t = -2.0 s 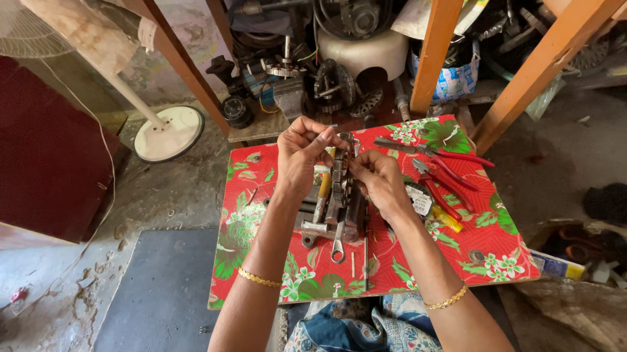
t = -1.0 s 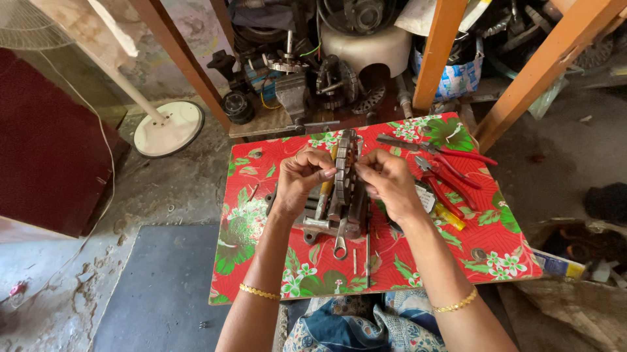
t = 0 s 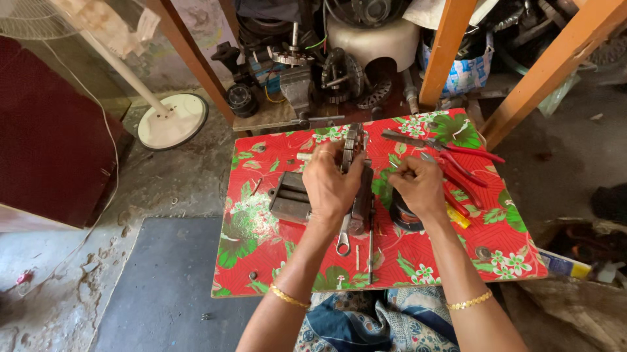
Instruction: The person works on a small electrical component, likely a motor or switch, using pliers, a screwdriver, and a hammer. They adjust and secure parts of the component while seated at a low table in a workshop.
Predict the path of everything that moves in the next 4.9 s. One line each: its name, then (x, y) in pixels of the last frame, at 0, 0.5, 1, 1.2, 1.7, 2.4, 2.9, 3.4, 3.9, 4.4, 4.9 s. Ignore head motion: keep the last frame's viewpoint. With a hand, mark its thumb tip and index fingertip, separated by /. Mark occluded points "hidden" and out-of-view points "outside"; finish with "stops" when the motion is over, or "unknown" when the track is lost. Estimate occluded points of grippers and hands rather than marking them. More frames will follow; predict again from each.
round metal motor stator: (353, 150) (349, 149) (349, 152) (347, 152) (348, 154) (347, 155) (344, 158) (344, 161) (343, 166) (352, 143) (348, 158)
thin copper wire: (385, 176) (383, 176) (383, 176) (381, 177) (394, 163) (363, 163) (348, 144) (343, 139) (330, 146) (339, 158) (349, 172)
left hand: (362, 154)/(342, 146) (356, 156)/(339, 158) (355, 154)/(338, 154) (352, 154)/(337, 155) (354, 153)/(339, 156) (353, 155)/(337, 154) (353, 158)/(336, 155) (352, 157)/(336, 157) (355, 161)/(336, 157) (339, 168)/(342, 164) (352, 166)/(317, 151)
right hand: (393, 176)/(399, 180) (387, 177)/(396, 182) (389, 176)/(395, 181) (389, 178)/(395, 182) (399, 161)/(404, 163) (366, 168)/(361, 163) (350, 142)/(358, 145) (345, 138)/(353, 137) (328, 142)/(336, 141) (315, 182)/(314, 175) (354, 170)/(356, 167)

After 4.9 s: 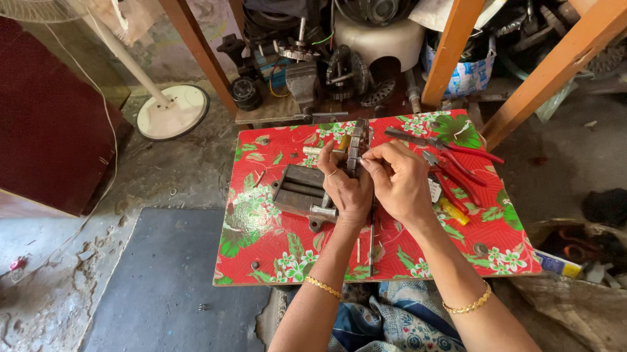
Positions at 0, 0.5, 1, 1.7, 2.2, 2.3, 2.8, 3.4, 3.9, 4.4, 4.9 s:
thin copper wire: (361, 160) (357, 164) (377, 158) (377, 159) (376, 157) (375, 157) (375, 156) (375, 158) (377, 154) (374, 157) (372, 160)
left hand: (362, 157)/(328, 140) (360, 159)/(345, 147) (369, 155)/(343, 149) (366, 156)/(348, 142) (365, 150)/(347, 139) (366, 150)/(347, 140) (363, 151)/(347, 141) (365, 152)/(345, 144) (345, 167)/(340, 145) (344, 167)/(339, 149) (347, 166)/(344, 149)
right hand: (366, 159)/(368, 156) (359, 161)/(367, 161) (381, 158)/(387, 162) (381, 161)/(386, 162) (381, 158)/(385, 160) (379, 158)/(384, 159) (382, 157)/(384, 158) (379, 159)/(384, 161) (379, 154)/(384, 157) (378, 158)/(383, 158) (369, 173)/(374, 158)

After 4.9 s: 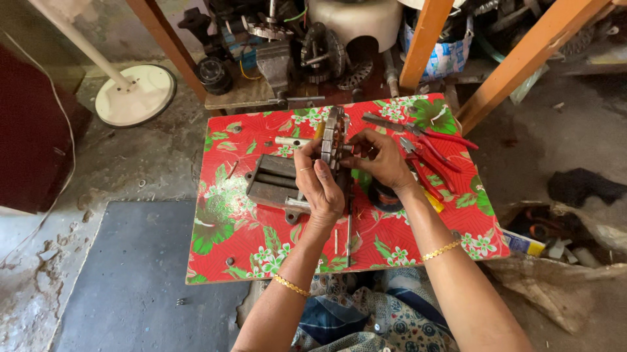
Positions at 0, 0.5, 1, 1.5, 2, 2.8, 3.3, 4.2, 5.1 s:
round metal motor stator: (333, 139) (333, 137) (333, 137) (333, 138) (331, 137) (333, 135) (333, 139) (333, 141) (336, 113)
thin copper wire: (348, 150) (348, 147) (348, 146) (352, 146) (358, 139) (342, 142) (356, 142) (346, 124) (339, 140)
left hand: (319, 159)/(316, 140) (319, 156)/(317, 140) (317, 156)/(317, 140) (317, 155)/(318, 141) (317, 156)/(315, 138) (320, 151)/(322, 133) (344, 146)/(321, 136) (338, 145)/(322, 137) (338, 153)/(316, 146)
right hand: (344, 163)/(350, 148) (347, 154)/(352, 145) (349, 150)/(354, 148) (356, 148)/(356, 147) (365, 137)/(361, 141) (343, 152)/(345, 136) (363, 142)/(362, 145) (350, 127)/(354, 139) (302, 140)/(311, 140)

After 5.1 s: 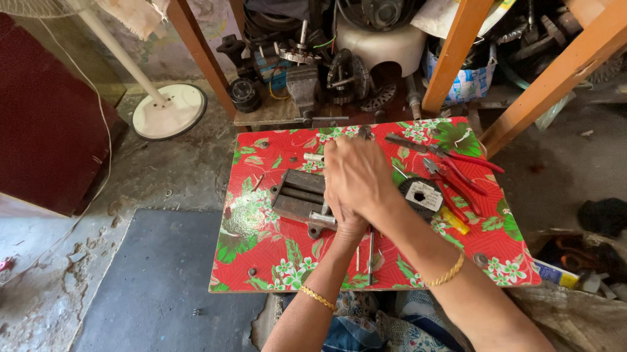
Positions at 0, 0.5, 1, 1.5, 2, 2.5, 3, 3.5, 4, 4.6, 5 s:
round metal motor stator: (365, 134) (361, 158) (361, 158) (359, 158) (364, 158) (363, 160) (359, 163) (362, 157) (364, 152) (363, 159) (365, 160)
thin copper wire: (370, 159) (366, 168) (362, 172) (367, 170) (376, 167) (375, 160) (363, 149) (359, 162) (355, 175) (380, 166) (377, 162)
left hand: (365, 172)/(345, 164) (366, 171)/(347, 157) (363, 171)/(346, 161) (363, 172)/(348, 163) (366, 173)/(349, 152) (371, 165)/(351, 154) (366, 166)/(353, 158) (350, 179)/(350, 164) (361, 171)/(341, 155) (368, 167)/(351, 159) (374, 171)/(351, 157)
right hand: (333, 158)/(342, 158) (369, 169)/(375, 168) (365, 172)/(370, 172) (371, 173)/(372, 168) (382, 171)/(382, 168) (380, 162)/(382, 166) (368, 148)/(380, 150) (338, 155)/(345, 150) (359, 181)/(364, 176) (384, 166)/(389, 170) (383, 162)/(384, 163)

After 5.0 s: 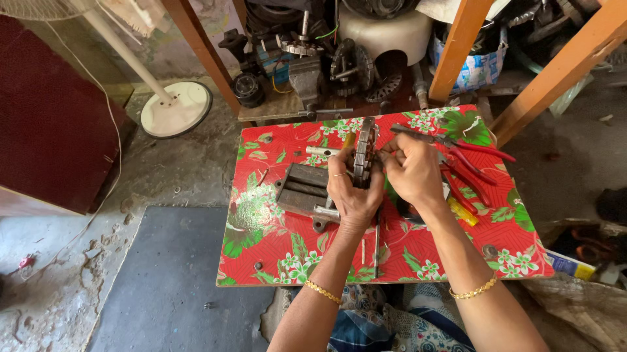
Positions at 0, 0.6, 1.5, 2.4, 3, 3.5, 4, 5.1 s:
thin copper wire: (378, 153) (369, 138) hidden (365, 159) (371, 162) (366, 160) (367, 160) (396, 155)
left hand: (375, 162)/(351, 148) (368, 155)/(351, 150) (363, 165)/(345, 155) (366, 162)/(349, 153) (368, 163)/(351, 142) (369, 172)/(339, 144) (345, 149)/(351, 152) (358, 149)/(344, 135)
right hand: (385, 152)/(386, 153) (373, 134)/(384, 137) (331, 147)/(334, 139) (372, 160)/(368, 155) (373, 160)/(381, 165) (372, 160)/(376, 159) (371, 164)/(371, 160) (400, 157)/(408, 167)

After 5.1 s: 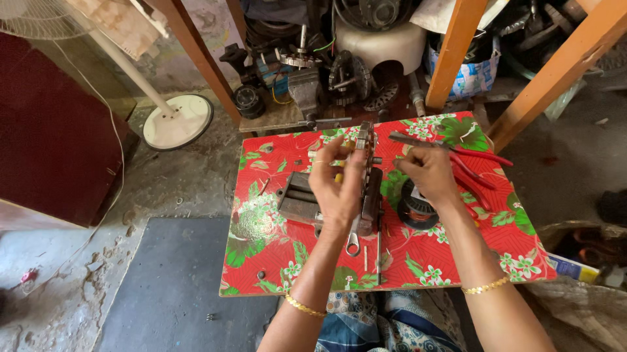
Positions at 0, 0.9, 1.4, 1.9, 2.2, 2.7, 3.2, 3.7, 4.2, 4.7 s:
yellow-handled screwdriver: (461, 217) (461, 217) (461, 217) (461, 217) (461, 217) (452, 196) (442, 175) (474, 178) (481, 172) (488, 170)
thin copper wire: (395, 162) (389, 175) (388, 173) (396, 163) hidden hidden hidden hidden hidden hidden
left hand: (357, 157)/(343, 144) (369, 157)/(351, 158) (372, 165)/(349, 156) (366, 166)/(350, 159) stops
right hand: (399, 164)/(407, 174) (394, 175)/(402, 185) (393, 174)/(401, 184) (398, 164)/(399, 176) (448, 161)/(447, 156) (427, 194)/(428, 184) (433, 177)/(438, 174) (420, 165)/(411, 153) (417, 165)/(409, 156) (422, 165)/(414, 152)

